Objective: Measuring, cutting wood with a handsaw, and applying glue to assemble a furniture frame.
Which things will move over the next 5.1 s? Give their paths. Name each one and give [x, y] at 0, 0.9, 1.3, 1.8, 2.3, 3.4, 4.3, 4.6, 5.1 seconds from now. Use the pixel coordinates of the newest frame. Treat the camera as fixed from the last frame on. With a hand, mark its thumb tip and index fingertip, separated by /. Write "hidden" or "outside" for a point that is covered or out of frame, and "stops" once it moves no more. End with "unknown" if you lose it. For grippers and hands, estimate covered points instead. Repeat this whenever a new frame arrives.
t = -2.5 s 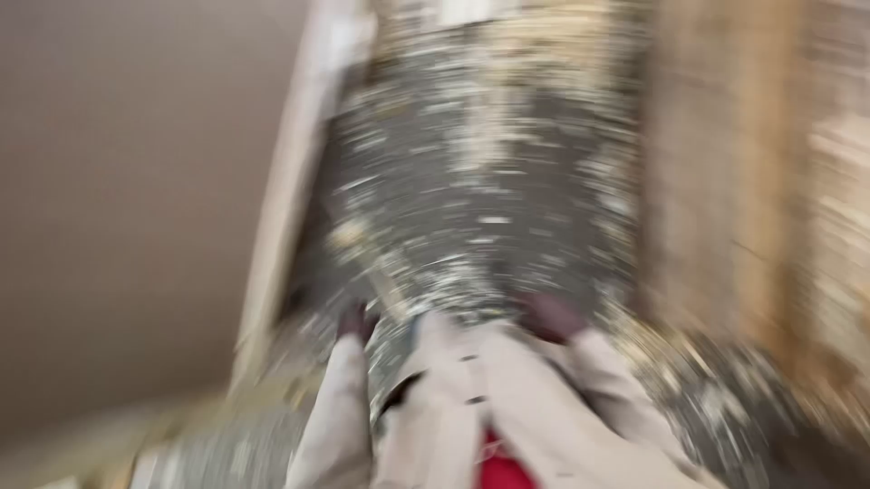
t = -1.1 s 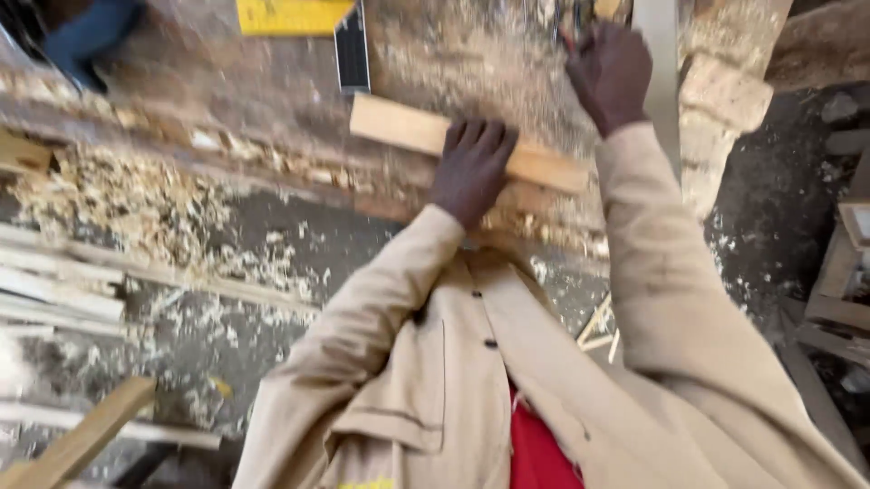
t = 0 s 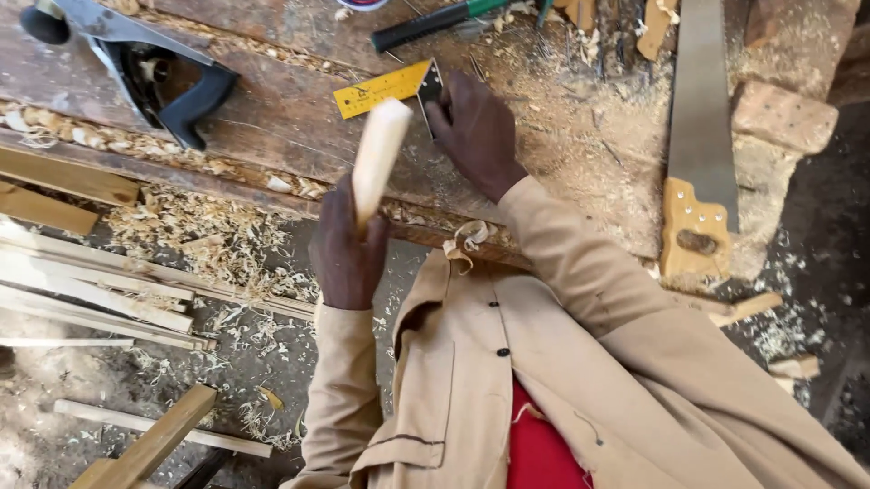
short pale wooden board: [374, 166] [369, 212] [381, 238] [435, 193] stops
yellow and black try square: [400, 90] [426, 115] [632, 112] [611, 194] [522, 185] [524, 190] [528, 193] [527, 193] [608, 236]
red pencil: hidden hidden hidden hidden hidden [597, 203] [578, 201] [579, 235] [600, 241]
left hand: [369, 209]/[352, 177] [395, 235]/[358, 206] [430, 240]/[413, 195] [499, 215]/[507, 172] [519, 236]/[528, 175] [515, 239]/[529, 184] [517, 241]/[536, 187] [514, 235]/[531, 184] [493, 211]/[509, 175]
right hand: [432, 104]/[442, 94] [433, 135]/[463, 109] [620, 141]/[617, 142] [612, 202]/[621, 202] [598, 206]/[567, 214] [589, 197]/[585, 191] [570, 197]/[563, 185] [569, 225]/[559, 222] [613, 236]/[622, 241]

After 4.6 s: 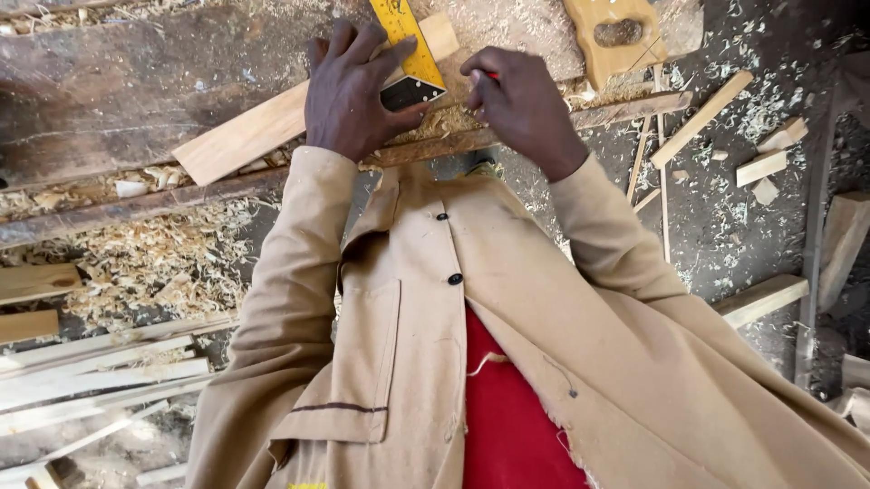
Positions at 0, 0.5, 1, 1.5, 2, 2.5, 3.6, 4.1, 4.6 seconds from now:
yellow and black try square: [412, 57] [518, 60] [522, 70] [440, 66] [440, 68] [437, 66] [444, 68] outside outside
red pencil: [489, 79] [515, 73] [541, 68] [506, 96] [534, 83] [487, 78] [510, 50] [519, 16] outside
left hand: [423, 115]/[409, 42] [389, 99]/[381, 43] [392, 86]/[396, 60] [422, 98]/[421, 67] [420, 89]/[424, 66] [416, 87]/[427, 61] [410, 84]/[421, 62] [377, 82]/[378, 46] [377, 78]/[380, 51]
right hand: [473, 72]/[463, 75] [526, 61]/[537, 62] [504, 74]/[528, 48] [444, 125]/[475, 54] [520, 65]/[508, 40] [473, 61]/[468, 60] [503, 24]/[489, 34] outside outside

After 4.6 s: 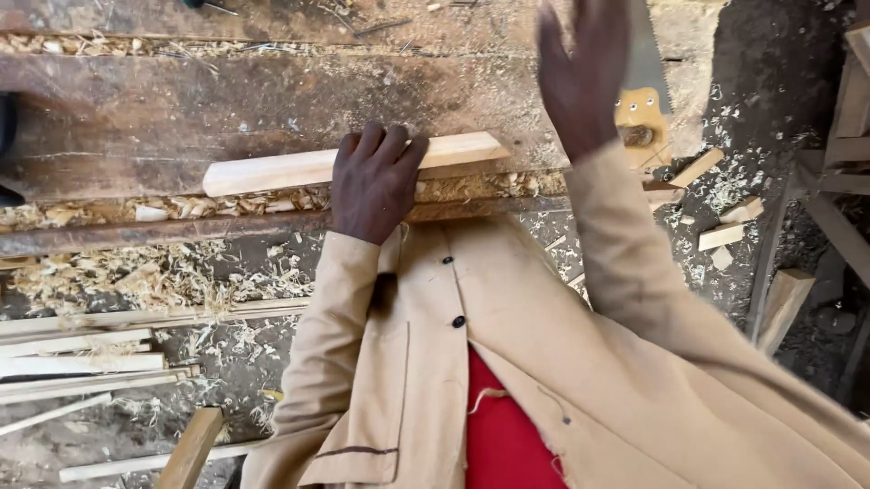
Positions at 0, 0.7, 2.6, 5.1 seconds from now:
short pale wooden board: [353, 163] [445, 127] hidden hidden
red pencil: [496, 19] outside stops
handsaw with wooden handle: [642, 61] outside [822, 98] [846, 15]
left hand: [413, 159]/[421, 139] [501, 128]/[497, 113] unknown
right hand: [556, 47]/[588, 41] [611, 156]/[638, 142] [700, 220]/[697, 190] [739, 126]/[756, 100]

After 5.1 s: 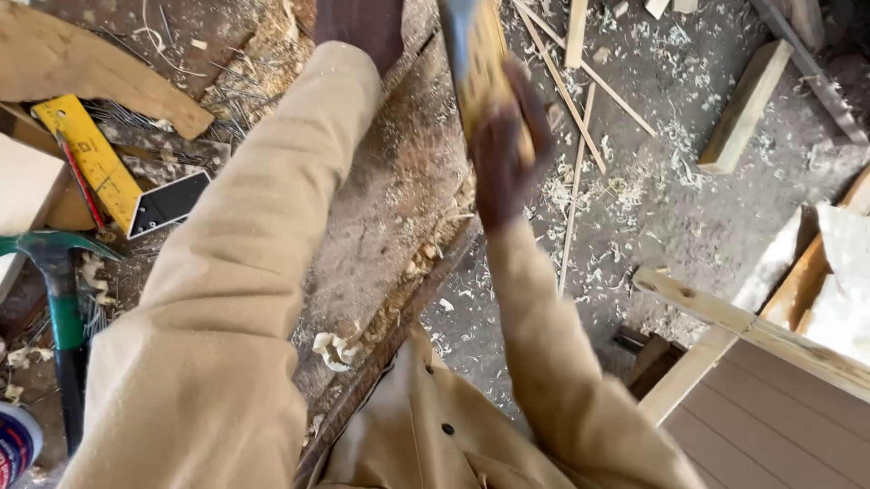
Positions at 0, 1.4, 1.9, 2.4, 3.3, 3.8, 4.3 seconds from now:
handsaw with wooden handle: [465, 30] [459, 109] [468, 164] [458, 75] [448, 28] [460, 136] [459, 138]
left hand: [382, 22]/[390, 8] [356, 15]/outside [382, 12]/outside [381, 16]/outside [366, 12]/outside [373, 6]/outside outside
right hand: [512, 108]/[505, 65] [511, 265]/[507, 228] [512, 328]/[515, 306] [474, 215]/[481, 192] [480, 141]/[471, 125] [515, 299]/[505, 270] [488, 301]/[491, 288]

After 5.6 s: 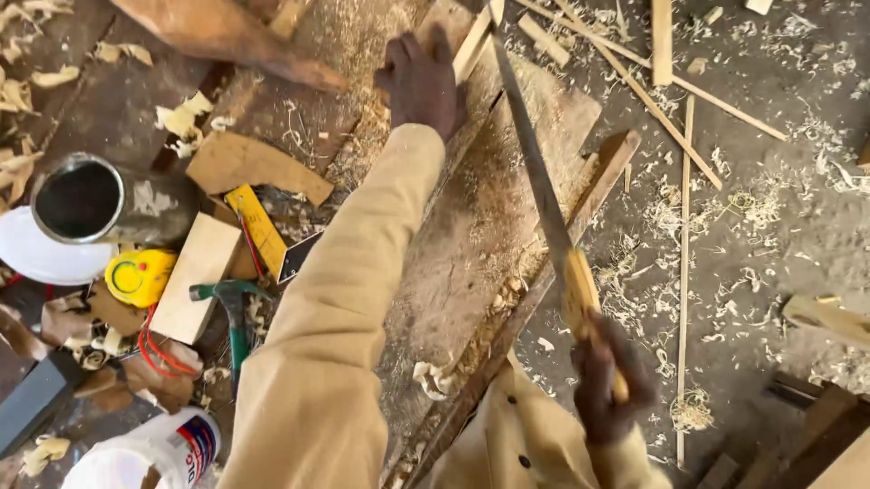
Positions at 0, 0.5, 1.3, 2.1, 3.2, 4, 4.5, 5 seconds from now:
short pale wooden board: [469, 49] [469, 48] [469, 64] [491, 77] [558, 153] hidden hidden hidden
handsaw with wooden handle: [544, 190] [538, 179] [524, 153] [579, 256] [630, 222] [618, 321] [606, 297] [632, 251]
left hand: [460, 85]/[432, 29] [453, 86]/[434, 32] [440, 83]/[442, 46] [469, 108]/[465, 100] [525, 179]/[532, 160] [479, 186]/[476, 180] [512, 181]/[506, 174] [513, 174]/[508, 133]
right hand: [602, 346]/[596, 324] [580, 319]/[583, 300] [573, 267]/[572, 242] [628, 399]/[616, 365] [624, 267]/[614, 235] [673, 451]/[669, 425] [638, 410]/[640, 381] [615, 297]/[607, 270]

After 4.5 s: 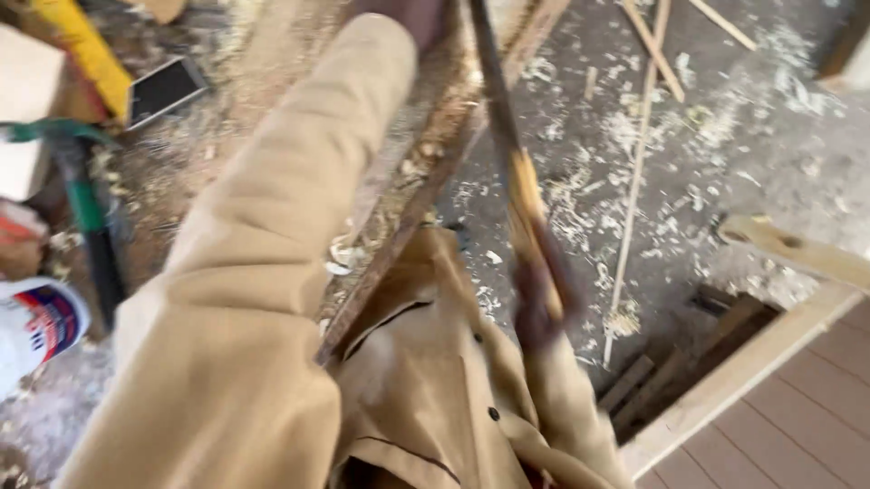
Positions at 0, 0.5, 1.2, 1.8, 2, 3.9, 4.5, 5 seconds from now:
short pale wooden board: hidden hidden hidden [146, 272] [117, 308] [835, 336] outside outside
handsaw with wooden handle: [500, 109] [519, 11] [497, 8] [195, 59] [134, 102] hidden hidden hidden
left hand: [432, 17]/[425, 9] [431, 6]/outside outside [127, 254]/[100, 177] [63, 286]/[82, 220] unknown
right hand: [536, 260]/[542, 230] [523, 132]/[517, 100] [524, 131]/[525, 105] [267, 233]/[238, 198] [102, 102]/[116, 94] outside/[858, 340] outside outside

